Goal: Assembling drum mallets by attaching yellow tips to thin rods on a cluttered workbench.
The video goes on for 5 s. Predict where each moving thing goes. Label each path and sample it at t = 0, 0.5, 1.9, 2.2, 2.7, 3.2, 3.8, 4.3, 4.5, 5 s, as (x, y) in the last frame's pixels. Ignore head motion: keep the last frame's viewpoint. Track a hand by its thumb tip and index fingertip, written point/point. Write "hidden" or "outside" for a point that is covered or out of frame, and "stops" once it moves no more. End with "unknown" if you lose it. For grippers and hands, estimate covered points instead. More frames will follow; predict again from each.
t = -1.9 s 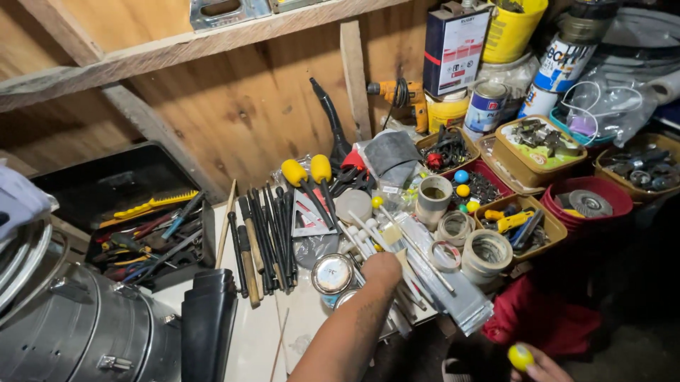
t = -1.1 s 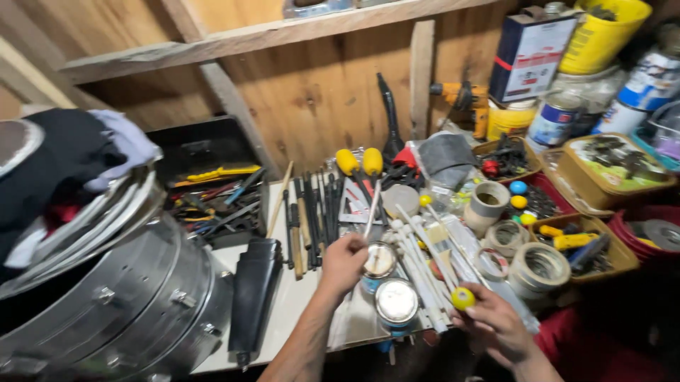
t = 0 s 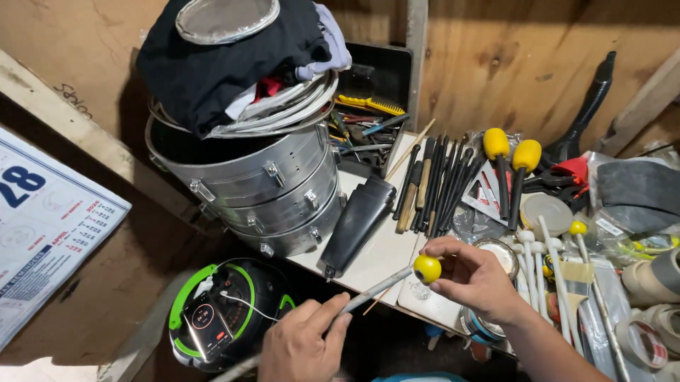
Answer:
yellow ball mallet tip: (427, 268) (427, 259) (417, 268) (420, 271) (431, 269) (437, 271) (433, 275) (434, 278) (436, 276) (441, 266)
thin silver rod: (324, 319) (322, 309) (295, 329) (292, 330) (306, 320) (310, 321) (308, 329) (312, 330) (313, 329) (317, 327)
left hand: (347, 317)/(346, 292) (346, 306)/(347, 283) (340, 314)/(343, 292) (343, 315)/(344, 294) (352, 309)/(353, 286) (362, 310)/(362, 288) (366, 314)/(366, 291) (375, 313)/(375, 289) (378, 313)/(378, 289) (385, 307)/(382, 283)
right hand: (432, 287)/(428, 256) (432, 278)/(427, 246) (426, 287)/(420, 257) (430, 292)/(430, 261) (438, 291)/(443, 264) (444, 292)/(449, 266) (439, 294)/(444, 269) (440, 298)/(445, 271) (441, 296)/(446, 272) (447, 285)/(450, 259)

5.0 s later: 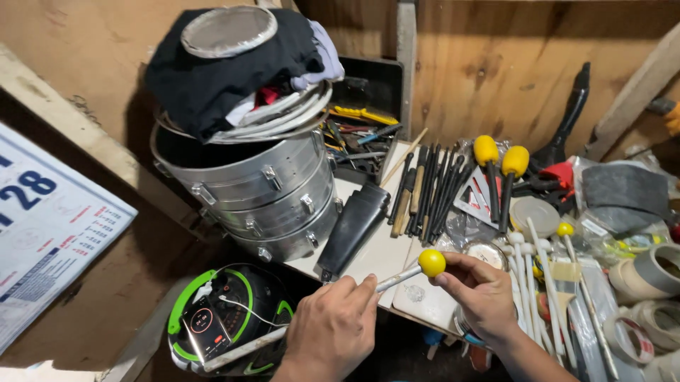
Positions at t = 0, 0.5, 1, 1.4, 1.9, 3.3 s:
yellow ball mallet tip: (431, 262) (435, 249) (339, 175) (321, 174) (380, 243) (461, 246)
thin silver rod: (313, 317) (315, 313) (341, 285) (338, 273) (367, 282) (434, 281)
left hand: (377, 298)/(375, 275) (378, 293)/(378, 267) (345, 252)/(353, 249) (336, 243)/(343, 236) (374, 284)/(368, 275) (436, 290)/(440, 276)
right hand: (437, 280)/(440, 255) (442, 270)/(443, 244) (402, 256)/(396, 214) (413, 256)/(391, 241) (422, 246)/(417, 227) (474, 263)/(479, 234)

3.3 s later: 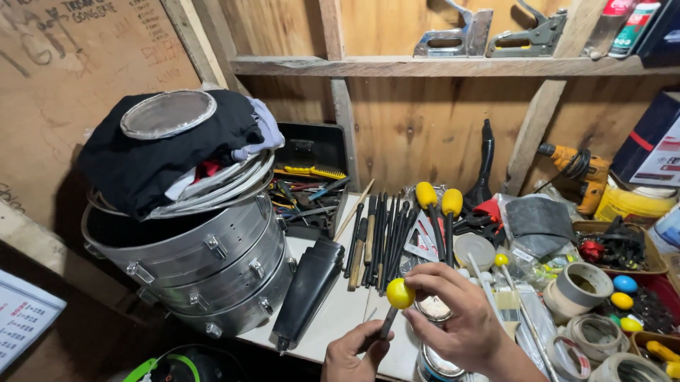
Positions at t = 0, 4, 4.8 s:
yellow ball mallet tip: (399, 293) (267, 238) (380, 253)
thin silver rod: (384, 331) (297, 317) (375, 319)
left hand: (387, 341)/(389, 325) (312, 356)/(315, 333) (375, 365)/(377, 355)

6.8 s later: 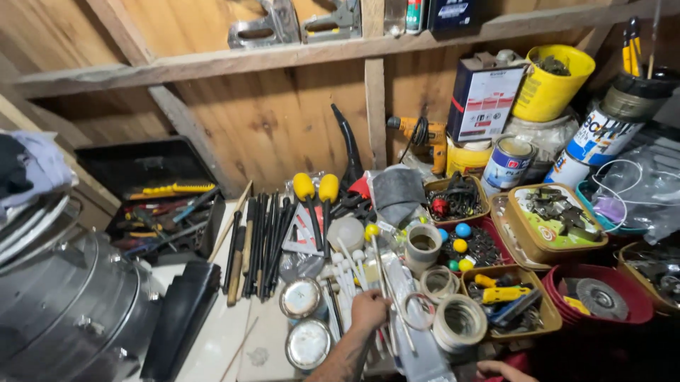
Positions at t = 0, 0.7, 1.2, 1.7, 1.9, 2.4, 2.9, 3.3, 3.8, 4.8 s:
thin wooden stick: (239, 349) (239, 349) (239, 349) (238, 356) (240, 354) (251, 348) (309, 363) (326, 345) (297, 358) (287, 372)
left hand: (389, 300)/(391, 300) (388, 379)/(386, 373) outside outside/(224, 381) outside/(225, 381) (265, 372)/(261, 367) outside outside outside outside

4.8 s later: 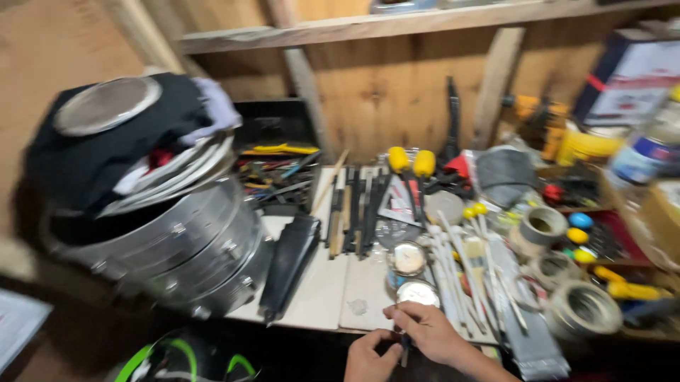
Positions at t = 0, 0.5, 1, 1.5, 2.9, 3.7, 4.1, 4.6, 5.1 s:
thin wooden stick: (402, 322) (449, 312) (528, 327) (562, 363) (415, 293) (388, 310) (365, 310) (336, 330) (333, 331)
left hand: (397, 345)/(399, 339) (444, 337)/(446, 327) outside/(509, 378) outside (359, 374)/(342, 338) (387, 318)/(390, 310) (367, 325)/(364, 316) (325, 372)/(325, 364) (323, 364)/(326, 356)
right hand: (394, 312)/(388, 318) (459, 320)/(452, 315) (517, 355)/(510, 356) outside (424, 315)/(418, 316) (393, 337)/(388, 347) (394, 333)/(390, 326) (411, 348)/(410, 303) (415, 347)/(410, 302)

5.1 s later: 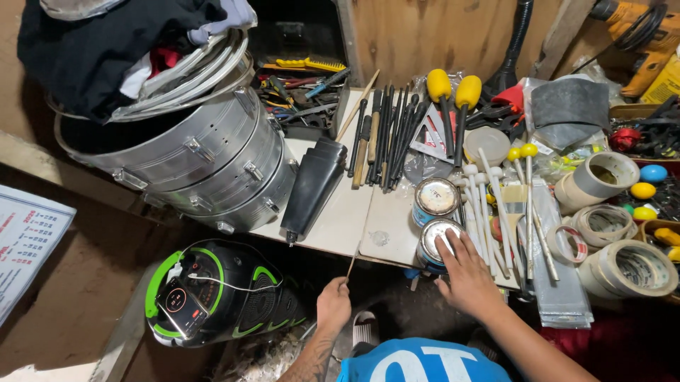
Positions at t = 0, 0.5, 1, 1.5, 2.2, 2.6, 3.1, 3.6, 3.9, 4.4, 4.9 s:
thin wooden stick: (354, 257) (356, 256) (355, 250) (355, 251) (357, 251) (357, 251) (359, 254) (366, 261) (371, 265) (359, 252) (364, 253)
left hand: (343, 285)/(346, 279) (350, 266)/(351, 269) (350, 262)/(349, 261) (351, 263)/(350, 261) (351, 263)/(350, 261) (351, 263)/(351, 262) (353, 266)/(354, 264) (360, 272)/(360, 270) (364, 275)/(365, 273) (352, 263)/(353, 261) (356, 263)/(357, 262)

